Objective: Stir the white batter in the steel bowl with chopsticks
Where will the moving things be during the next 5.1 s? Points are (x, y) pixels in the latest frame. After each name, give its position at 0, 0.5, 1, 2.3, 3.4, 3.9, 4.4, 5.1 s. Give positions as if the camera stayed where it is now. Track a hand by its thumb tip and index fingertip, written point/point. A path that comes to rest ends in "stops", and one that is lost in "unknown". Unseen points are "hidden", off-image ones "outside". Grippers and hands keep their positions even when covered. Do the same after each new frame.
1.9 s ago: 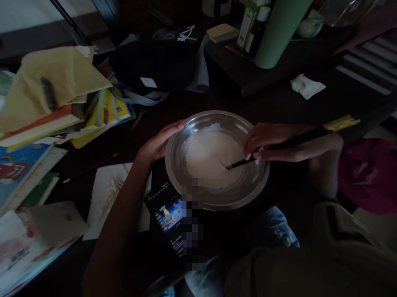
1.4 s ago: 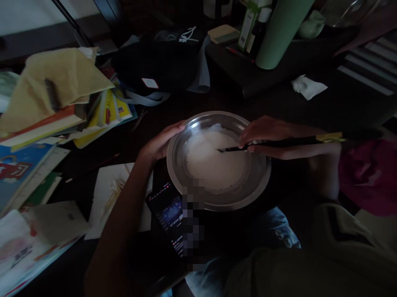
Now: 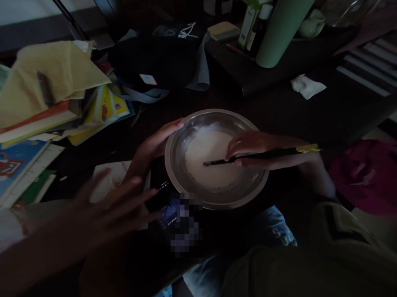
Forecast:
black chopsticks with gold bands: (267, 154) (262, 162) (261, 161) (275, 142) (270, 141) (261, 144) (259, 148) (285, 130)
left hand: (113, 230)/(148, 216) (186, 123)/(195, 119) stops
right hand: (240, 164)/(225, 160) (241, 173)/(227, 170) (241, 170)/(228, 167) (242, 146)/(235, 146) (238, 145)/(232, 146) (233, 149)/(225, 146) (232, 155)/(223, 152) (246, 141)/(240, 142)

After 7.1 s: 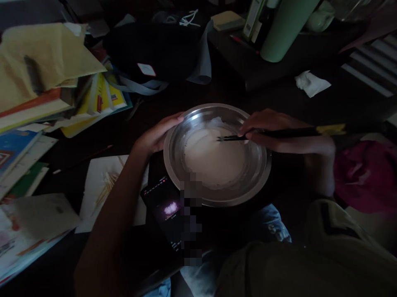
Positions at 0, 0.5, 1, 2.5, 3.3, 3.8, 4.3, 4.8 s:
black chopsticks with gold bands: (285, 134) (278, 137) hidden (281, 149) (293, 148) (279, 149) (268, 152) (265, 150)

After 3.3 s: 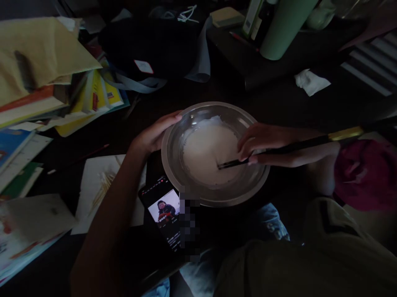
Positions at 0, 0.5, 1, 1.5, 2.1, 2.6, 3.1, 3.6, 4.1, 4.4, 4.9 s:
black chopsticks with gold bands: (293, 148) (279, 148) (267, 151) (264, 150) (269, 142) (273, 139) (294, 133) (295, 137) (277, 150) (298, 137) (287, 145)
right hand: (248, 163)/(238, 163) (245, 164)/(234, 163) (236, 160)/(225, 157) (235, 155)/(225, 152) (237, 147)/(226, 143) (241, 146)/(230, 141) (246, 141)/(239, 145) (243, 151)/(238, 154) (242, 162)/(233, 165) (245, 152)/(238, 154) (246, 160)/(239, 163)

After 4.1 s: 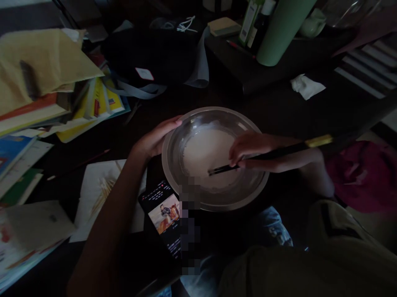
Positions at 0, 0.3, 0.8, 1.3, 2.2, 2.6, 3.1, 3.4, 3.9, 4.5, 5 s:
black chopsticks with gold bands: (276, 153) (297, 141) (286, 148) (278, 152) (271, 156) (274, 153) (260, 154) (286, 149) (266, 159) (252, 139) (256, 134)
right hand: (242, 166)/(233, 168) (245, 156)/(239, 157) (246, 164)/(239, 166) (240, 168)/(233, 169) (238, 168)/(229, 168) (243, 169)/(235, 170) (232, 161)/(222, 157) (246, 167)/(238, 168) (237, 170)/(228, 170) (229, 146)/(222, 147) (232, 145)/(223, 146)

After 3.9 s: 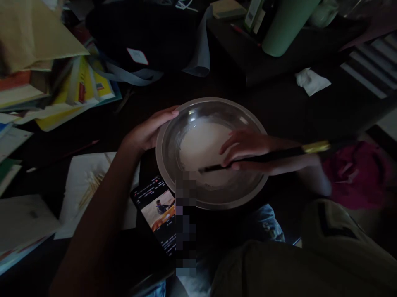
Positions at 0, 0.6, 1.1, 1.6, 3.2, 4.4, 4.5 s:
black chopsticks with gold bands: (269, 157) (255, 134) (260, 128) (272, 133) (304, 143) (275, 145) (274, 143)
right hand: (237, 167)/(227, 167) (230, 141)/(222, 141) (233, 139)/(223, 140) (243, 141)/(229, 138) (256, 152)/(243, 152) (228, 154)/(224, 150) (230, 145)/(227, 141)

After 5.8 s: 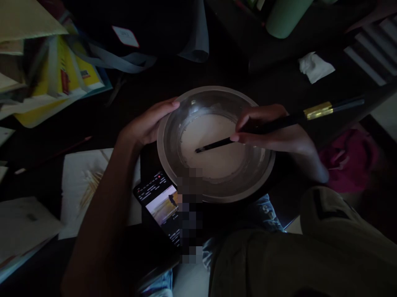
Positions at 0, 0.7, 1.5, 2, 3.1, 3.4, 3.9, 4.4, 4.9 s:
black chopsticks with gold bands: (273, 126) (267, 136) (305, 127) (306, 126) (274, 140) (307, 125) (306, 128) (301, 132) (304, 127)
right hand: (231, 144)/(240, 140) (233, 147)/(233, 141) (254, 150)/(258, 149) (254, 145)/(258, 146) (237, 149)/(233, 147) (254, 141)/(261, 142) (252, 145)/(256, 146) (250, 145)/(255, 146) (252, 145)/(260, 146)

